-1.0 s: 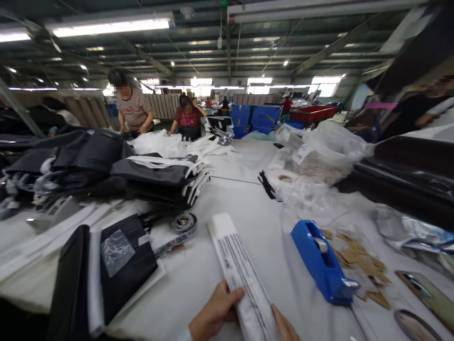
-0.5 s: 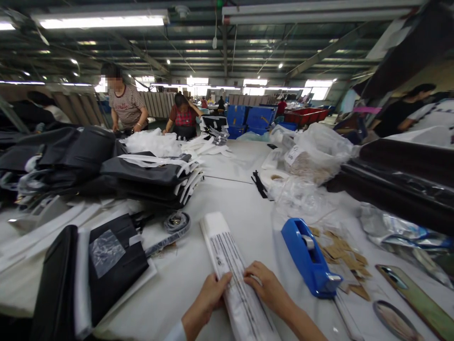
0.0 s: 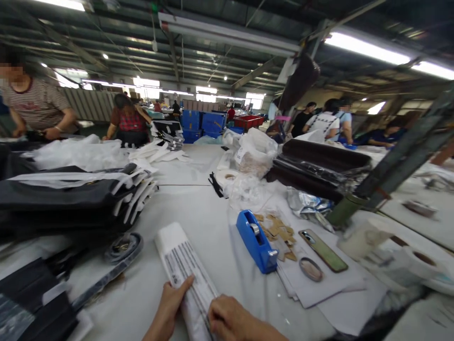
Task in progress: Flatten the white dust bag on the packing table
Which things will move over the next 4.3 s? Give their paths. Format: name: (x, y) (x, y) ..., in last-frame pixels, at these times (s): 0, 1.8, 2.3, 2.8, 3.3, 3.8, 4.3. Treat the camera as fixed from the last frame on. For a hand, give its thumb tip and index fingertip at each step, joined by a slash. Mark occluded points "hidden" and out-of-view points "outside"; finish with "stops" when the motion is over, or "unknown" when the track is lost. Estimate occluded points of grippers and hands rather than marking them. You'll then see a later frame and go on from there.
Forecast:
stack of white printed dust bags: (189, 287) (196, 261) (196, 261) (191, 260) (198, 259) (198, 261) (188, 271)
left hand: (192, 276)/(187, 278) (182, 254)/(181, 252) (183, 256)/(182, 254) (181, 254)/(180, 256) (189, 244)/(185, 245) (182, 261)/(175, 259) (173, 277)/(167, 275)

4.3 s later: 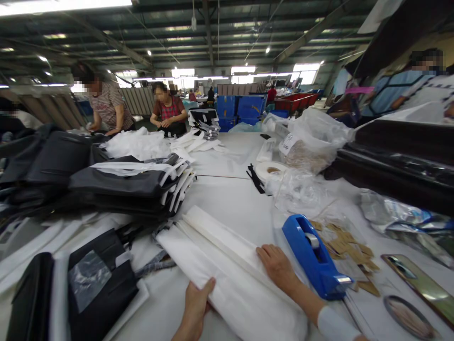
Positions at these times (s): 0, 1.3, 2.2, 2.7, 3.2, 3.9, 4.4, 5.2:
stack of white printed dust bags: (228, 272) (229, 272) (222, 281) (224, 277) (230, 265) (228, 259) (226, 262) (224, 261)
left hand: (214, 276)/(207, 270) (199, 280)/(191, 263) (204, 275)/(211, 260) (220, 266)/(230, 252) (222, 270)/(228, 243) (224, 268)/(227, 242) (219, 303)/(229, 277) (237, 288)/(239, 262)
right hand: (261, 252)/(258, 249) (244, 267)/(247, 251) (244, 266)/(246, 251) (240, 268)/(245, 256) (260, 234)/(262, 235) (250, 225)/(245, 220) (239, 240)/(239, 226) (240, 241)/(240, 227)

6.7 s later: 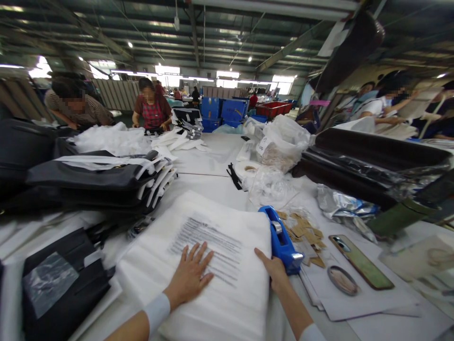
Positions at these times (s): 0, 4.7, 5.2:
stack of white printed dust bags: (202, 254) (179, 275) (172, 277)
right hand: (256, 248)/(257, 254) (239, 245)/(240, 256) (214, 256)/(222, 248)

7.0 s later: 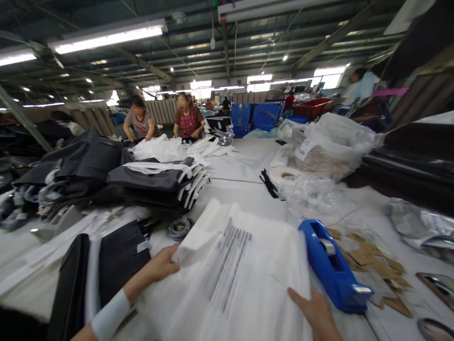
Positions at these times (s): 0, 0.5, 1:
stack of white printed dust bags: (234, 275) (243, 282) (242, 275)
left hand: (175, 268)/(185, 258) (198, 221)/(202, 214) (201, 217)/(206, 212)

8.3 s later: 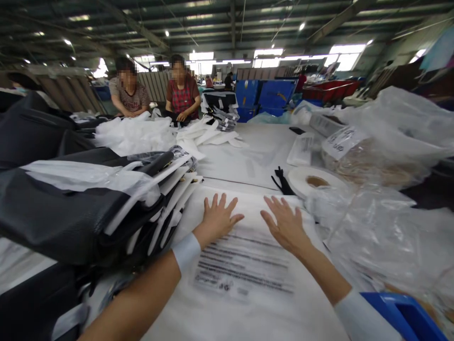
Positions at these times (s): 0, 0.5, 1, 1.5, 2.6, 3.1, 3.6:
stack of white printed dust bags: (245, 258) (246, 256) (246, 269) (245, 274) (245, 269) (247, 272) (239, 273)
left hand: (239, 219)/(233, 203) (219, 261)/(216, 231) (205, 323)/(203, 274) (196, 339)/outside (225, 336)/(219, 338) (231, 331)/(233, 338) (175, 309)/(188, 305)

